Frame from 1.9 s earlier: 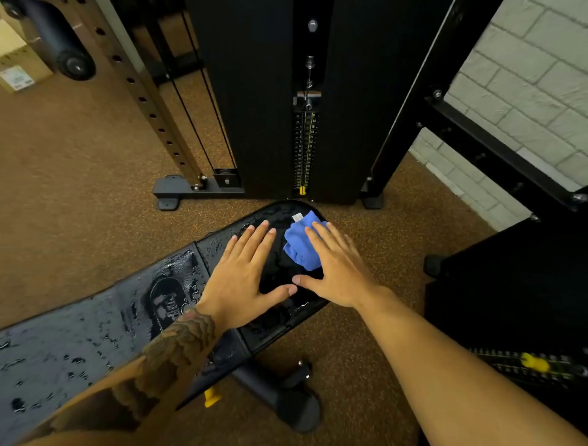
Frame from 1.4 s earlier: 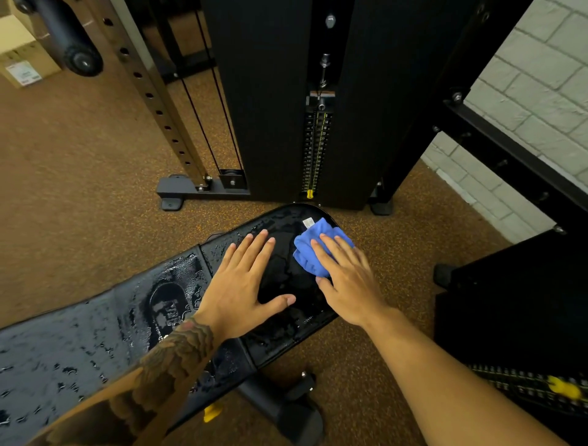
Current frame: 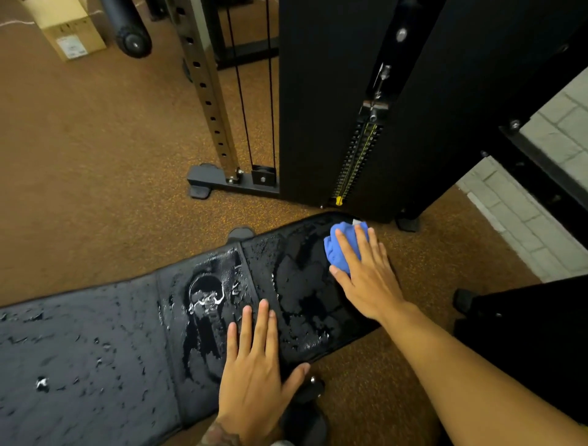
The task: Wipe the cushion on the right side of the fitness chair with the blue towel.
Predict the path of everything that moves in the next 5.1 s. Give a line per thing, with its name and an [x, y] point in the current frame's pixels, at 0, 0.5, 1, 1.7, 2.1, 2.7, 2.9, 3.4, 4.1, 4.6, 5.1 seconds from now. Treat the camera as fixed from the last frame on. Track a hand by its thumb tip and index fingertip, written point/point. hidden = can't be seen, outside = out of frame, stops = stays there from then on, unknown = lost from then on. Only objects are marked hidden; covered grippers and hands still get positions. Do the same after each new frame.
blue towel: [345, 246] [339, 276] [355, 239] [334, 240] [319, 286] [314, 294] [340, 248] [313, 292] [363, 295] [316, 316] [288, 290]
left hand: [306, 365]/[270, 318] [307, 364]/[271, 315] [306, 366]/[270, 316] [302, 365]/[256, 305] stops
right hand: [333, 265]/[342, 227] [327, 300]/[331, 261] [343, 255]/[354, 226] [327, 258]/[332, 227] [321, 309]/[315, 274] [317, 319]/[308, 285] [336, 269]/[338, 238] [320, 317]/[306, 284] [368, 320]/[360, 283] [324, 345]/[309, 309] [293, 317]/[284, 280]

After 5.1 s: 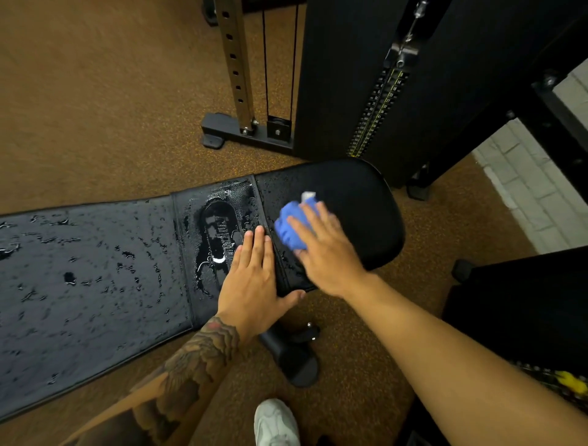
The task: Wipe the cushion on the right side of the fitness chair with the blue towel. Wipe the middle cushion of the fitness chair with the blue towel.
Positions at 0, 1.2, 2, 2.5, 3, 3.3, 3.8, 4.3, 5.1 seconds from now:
blue towel: [297, 223] [275, 178] [304, 264] [229, 261] [238, 259] [240, 257] [251, 267] [221, 221] [223, 239]
left hand: [307, 288]/[266, 233] [288, 292]/[252, 230] [275, 301]/[238, 236] [230, 314]/[188, 259] [266, 287]/[254, 237] [267, 273]/[252, 235] [273, 288]/[266, 264] [230, 235]/[222, 209] [227, 261]/[228, 234]
right hand: [299, 248]/[294, 214] [277, 199]/[272, 172] [317, 286]/[297, 256] [230, 287]/[219, 254] [281, 282]/[279, 228] [300, 278]/[311, 232] stops

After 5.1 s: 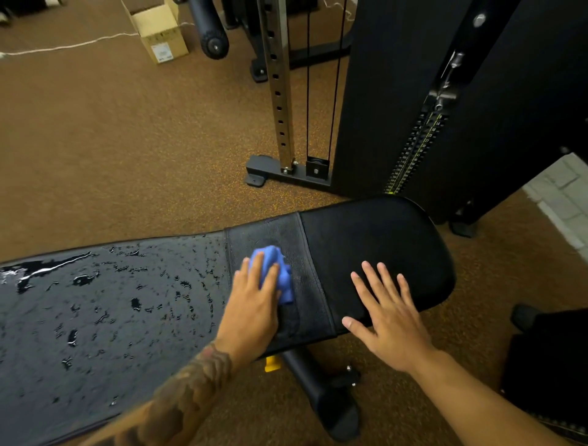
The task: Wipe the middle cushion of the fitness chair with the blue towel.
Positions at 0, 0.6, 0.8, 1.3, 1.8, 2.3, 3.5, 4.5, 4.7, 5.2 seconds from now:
blue towel: [270, 273] [274, 303] [307, 284] [291, 316] [259, 294] [266, 299] [289, 311] [174, 342] [166, 348] [164, 347]
left hand: [274, 295]/[275, 268] [276, 327]/[281, 292] [308, 309]/[313, 273] [303, 340]/[304, 306] [268, 313]/[264, 288] [266, 325]/[267, 291] [295, 335]/[296, 301] [185, 359]/[177, 318] [158, 353]/[157, 314] [105, 415]/[85, 363]
right hand: [345, 317]/[356, 273] [347, 317]/[356, 272] [346, 317]/[356, 272] [347, 317]/[356, 272] [347, 318]/[356, 272] [346, 318]/[355, 273] [344, 320]/[355, 273] [291, 328]/[299, 285] [168, 387]/[165, 332] [148, 382]/[151, 337]

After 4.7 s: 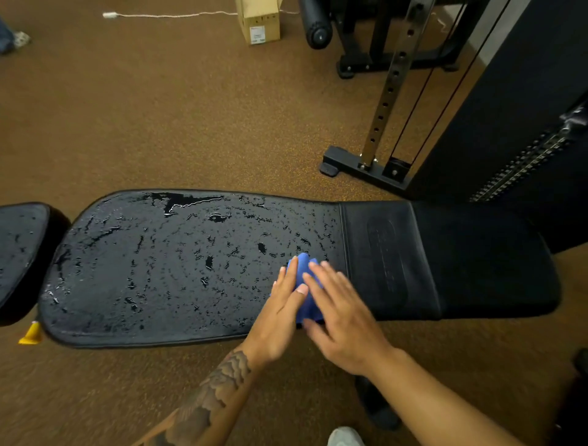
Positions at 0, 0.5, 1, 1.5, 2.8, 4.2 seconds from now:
blue towel: [306, 287] [296, 287] [306, 275] [311, 289] [320, 237] [276, 216]
left hand: [305, 288]/[294, 258] [242, 330]/[219, 286] stops
right hand: [306, 318]/[307, 273] [280, 312]/[283, 277] [293, 298]/[299, 267] [302, 317]/[306, 285] [312, 253]/[318, 232] [268, 235]/[272, 217]

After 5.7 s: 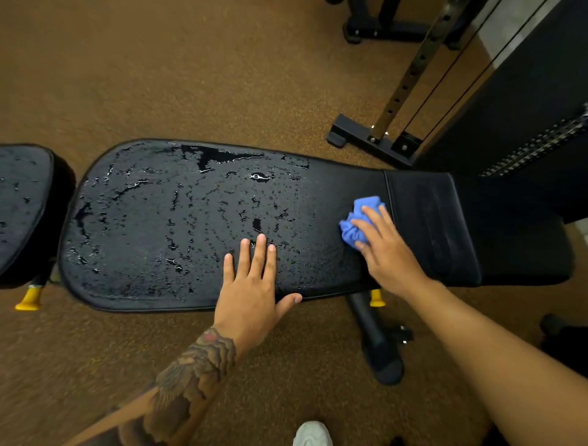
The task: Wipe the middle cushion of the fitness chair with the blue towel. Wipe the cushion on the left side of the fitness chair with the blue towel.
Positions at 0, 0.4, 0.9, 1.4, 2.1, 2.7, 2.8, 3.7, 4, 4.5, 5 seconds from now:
blue towel: [363, 222] [310, 228] [281, 167] [290, 171] [284, 248] [281, 264] [307, 272] [267, 250] [270, 248] [275, 249] [246, 156]
left hand: [298, 292]/[268, 250] [297, 295]/[267, 253] [297, 295]/[268, 253] [298, 291]/[268, 246] [263, 301]/[236, 243] [255, 298]/[228, 253] [255, 299]/[228, 252] [260, 286]/[265, 231] [266, 277]/[278, 236] [267, 274]/[283, 247] [247, 170]/[244, 148]
right hand: [360, 241]/[356, 222] [311, 251]/[303, 232] [277, 187]/[274, 168] [281, 186]/[280, 167] [278, 273]/[273, 249] [277, 292]/[272, 267] [306, 299]/[298, 274] [270, 279]/[271, 224] [289, 279]/[286, 218] [327, 269]/[351, 237] [325, 270]/[350, 239]

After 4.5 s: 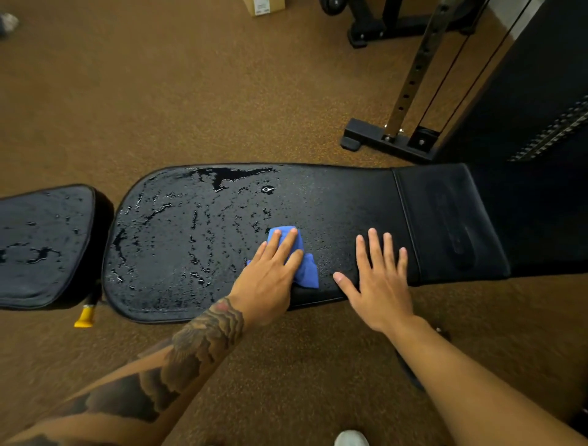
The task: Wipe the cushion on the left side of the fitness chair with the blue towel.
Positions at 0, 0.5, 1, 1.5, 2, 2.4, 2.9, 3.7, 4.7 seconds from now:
blue towel: [288, 257] [256, 171] [293, 194] [266, 240] [260, 268] [266, 211] [292, 194] [248, 215] [267, 244]
left hand: [281, 281]/[296, 254] [256, 185]/[254, 165] [289, 209]/[296, 186] [269, 266]/[279, 235] [265, 295]/[274, 259] [267, 228]/[271, 206] [294, 208]/[296, 188] [251, 233]/[256, 212] [271, 263]/[274, 235]

